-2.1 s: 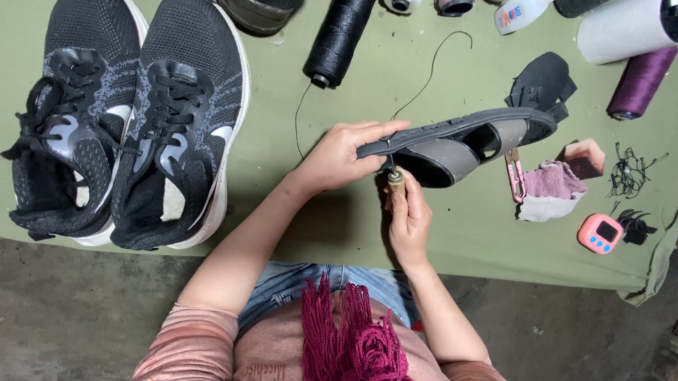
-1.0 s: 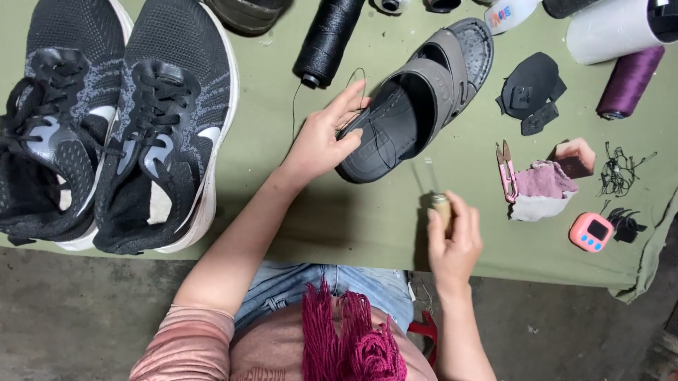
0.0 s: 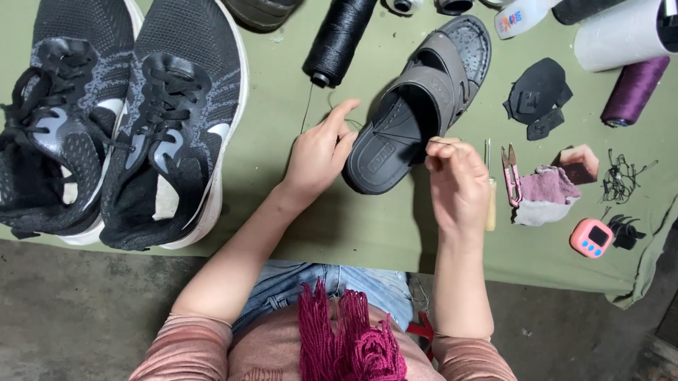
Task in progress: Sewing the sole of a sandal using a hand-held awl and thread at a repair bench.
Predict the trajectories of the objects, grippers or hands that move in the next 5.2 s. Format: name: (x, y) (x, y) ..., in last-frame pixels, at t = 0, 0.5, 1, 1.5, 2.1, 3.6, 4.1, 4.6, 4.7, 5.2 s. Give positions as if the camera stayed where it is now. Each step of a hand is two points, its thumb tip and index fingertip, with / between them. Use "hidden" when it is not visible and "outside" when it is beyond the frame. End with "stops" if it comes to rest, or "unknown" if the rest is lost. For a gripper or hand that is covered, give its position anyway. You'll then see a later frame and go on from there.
grey and black sandal: (417, 105) (417, 105) (417, 105) (419, 107) (429, 118) (449, 129) (430, 122) (428, 117) stops
wooden-handled awl: (490, 188) (490, 188) (490, 188) (479, 190) (440, 194) (416, 181) (400, 167) (394, 156) stops
black thread strand: (394, 135) (441, 168) (304, 153) stops
left hand: (349, 134)/(355, 103) (329, 130)/(346, 102) (331, 142)/(339, 124) (362, 171)/(352, 146) (364, 158)/(357, 141) (375, 166)/(381, 148) (365, 157)/(366, 135) (366, 155)/(364, 133) stops
right hand: (455, 152)/(440, 155) (598, 201)/(617, 200) (414, 315)/(397, 305) (493, 187)/(507, 167) (440, 197)/(445, 176) (422, 195)/(423, 179) (408, 180)/(407, 165) (406, 175)/(402, 159) (404, 176)/(402, 158) (401, 171)/(398, 155)

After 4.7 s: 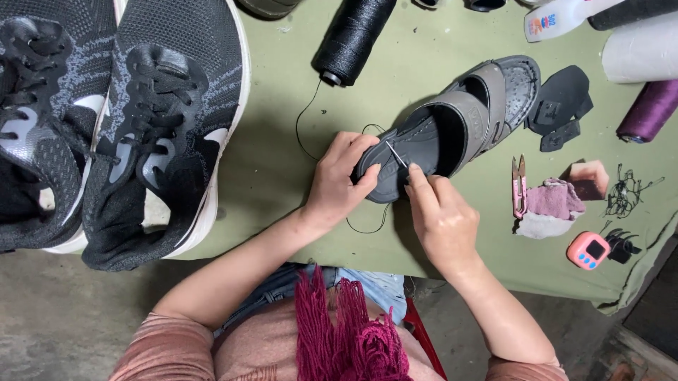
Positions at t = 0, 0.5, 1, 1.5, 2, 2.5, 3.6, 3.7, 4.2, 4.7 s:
grey and black sandal: (447, 127) (447, 126) (447, 128) (448, 129) (451, 129) (462, 130) (478, 138) (478, 138) (476, 136) (479, 144)
wooden-handled awl: (409, 171) (408, 171) (408, 173) (411, 179) (409, 186) (414, 189) (419, 192) (418, 193) (417, 188) (422, 194)
black thread strand: (306, 150) (306, 150) (306, 150) (374, 129) (376, 135) (379, 138) (347, 141) (347, 142) (344, 137) (344, 137)
left hand: (376, 162)/(377, 139) (376, 160)/(377, 136) (379, 166)/(379, 140) (363, 128)/(362, 128) (370, 148)/(377, 138) (372, 146)/(376, 130) (402, 161)/(409, 133) (402, 161)/(409, 131) stops
right hand: (415, 187)/(415, 169) (412, 182)/(410, 165) (407, 180)/(408, 161) (411, 183)/(411, 167) (411, 187)/(414, 173) (410, 190)/(419, 177) (404, 193)/(422, 175) (403, 193)/(422, 177) (404, 191)/(425, 177) (409, 196)/(430, 181)

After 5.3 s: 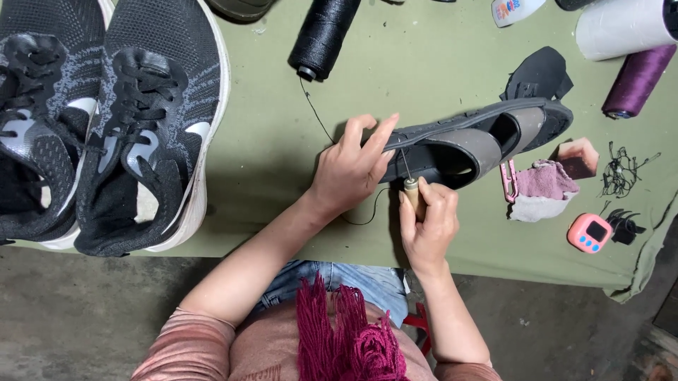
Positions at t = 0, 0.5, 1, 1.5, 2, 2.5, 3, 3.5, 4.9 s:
grey and black sandal: (464, 143) (462, 140) (456, 134) (458, 137) (461, 145) (467, 155) (445, 133) (435, 134) (436, 131)
wooden-handled awl: (411, 188) (409, 190) (404, 181) (403, 180) (407, 184) (416, 195) (426, 203) (490, 190) (492, 198)
black thread strand: (326, 133) (328, 135) (328, 135) (326, 134) (326, 134) (325, 133) (391, 150) (388, 158) (397, 131)
left hand: (387, 150)/(395, 117) (390, 158)/(391, 129) (386, 151)/(389, 126) (386, 151)/(393, 127) (392, 152)/(396, 118) (394, 154)/(404, 117) (373, 142)/(378, 116) (372, 159)/(375, 136) (378, 150)/(380, 108)
right hand: (404, 194)/(421, 183) (403, 197)/(414, 180) (400, 186)/(408, 169) (397, 186)/(411, 170) (398, 193)/(417, 175) (408, 204)/(426, 188) (418, 210)/(437, 195) (472, 187)/(505, 175) (420, 135)/(398, 129)

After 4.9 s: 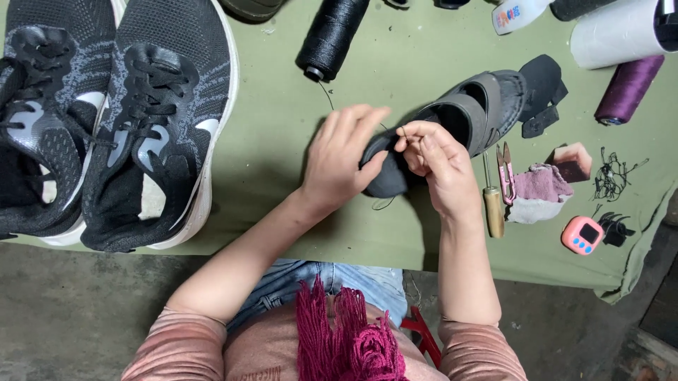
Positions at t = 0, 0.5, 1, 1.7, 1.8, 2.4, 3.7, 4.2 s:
grey and black sandal: (441, 129) (441, 129) (441, 129) (441, 129) (441, 129) (441, 129) (440, 135) (448, 142)
black thread strand: (400, 132) (391, 134) (379, 142) (400, 155) (406, 156) (394, 166) (401, 134) (399, 154)
left hand: (383, 150)/(387, 109) (378, 133)/(385, 143) (366, 136)/(368, 148) (387, 156)/(408, 143) (394, 165)/(414, 150) (390, 180)/(403, 148) (335, 95)/(327, 113) (257, 54)/(251, 84)
right hand: (425, 137)/(403, 131) (426, 129)/(417, 114) (386, 152)/(395, 153) (420, 162)/(416, 166) (425, 156)/(419, 158) (390, 171)/(397, 131) (590, 170)/(562, 176) (587, 162)/(562, 169)

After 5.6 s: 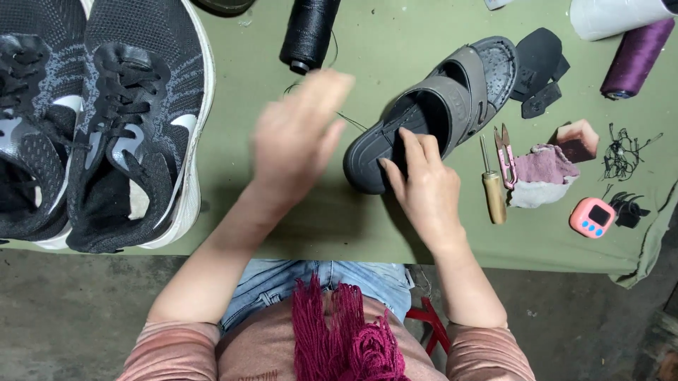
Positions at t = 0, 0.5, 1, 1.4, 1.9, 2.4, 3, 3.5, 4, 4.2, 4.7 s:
grey and black sandal: (433, 114) (430, 113) (429, 115) (433, 119) (429, 114) (422, 110) (421, 110) (418, 113) (418, 113) (419, 113) (432, 116)
wooden-handled awl: (492, 184) (492, 184) (492, 184) (492, 184) (492, 184) (492, 184) (492, 184) (492, 184) (489, 182) (495, 181) (409, 182)
black thread strand: (353, 122) (359, 130) (371, 123) (377, 126) (362, 116) (355, 116) (351, 113) (326, 126) (311, 108) stops
left hand: (335, 121)/(346, 82) (358, 131)/(353, 137) (354, 100)/(359, 112) (360, 95)/(362, 110) (342, 90)/(345, 107) (331, 89)/(336, 107) (332, 85)/(339, 102) (296, 116)/(291, 128) (348, 160)/(338, 132) (358, 172)/(349, 145) (359, 161)/(355, 135)
right hand: (385, 161)/(404, 131) (391, 150)/(399, 149) (383, 154)/(386, 161) (429, 156)/(424, 163) (414, 146)/(408, 152) (368, 165)/(367, 172) (382, 162)/(377, 167) (387, 196)/(385, 190) (483, 193)/(506, 176) (492, 186)/(502, 179) (419, 191)/(416, 173)

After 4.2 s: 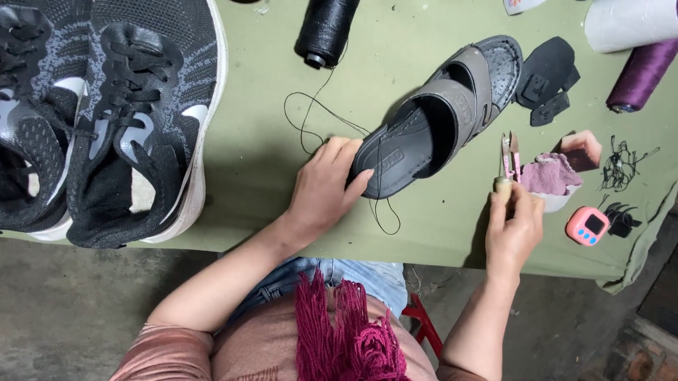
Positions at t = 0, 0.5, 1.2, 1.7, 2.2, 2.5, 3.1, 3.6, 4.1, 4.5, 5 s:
grey and black sandal: (435, 115) (451, 121) (451, 120) (451, 121) (450, 120) (459, 126) (458, 126) (448, 116) (435, 107) stops
wooden-handled awl: (502, 187) (424, 186) (419, 185) (422, 184) (421, 184) (426, 188) (417, 184) (408, 171) (394, 148) (394, 147) (404, 153)
black thread strand: (339, 119) (339, 119) (339, 119) (339, 119) (339, 119) (339, 119) (339, 119) (339, 119) (339, 119) (339, 119) (359, 121)
left hand: (369, 172)/(362, 144) (373, 161)/(372, 136) (374, 161)/(371, 136) (374, 162)/(373, 137) (374, 161)/(372, 137) (377, 167)/(379, 147) (375, 170)/(380, 153) (369, 164)/(376, 142) (361, 150)/(363, 127) (366, 151)/(364, 127) (350, 130)/(353, 110)
right hand: (498, 192)/(508, 185) (431, 194)/(430, 177) (426, 191)/(424, 174) (427, 191)/(426, 174) (428, 191)/(427, 174) (434, 197)/(433, 183) (420, 191)/(423, 181) (412, 180)/(412, 170) (402, 159)/(398, 150) (402, 157)/(399, 147) (413, 159)/(411, 142)

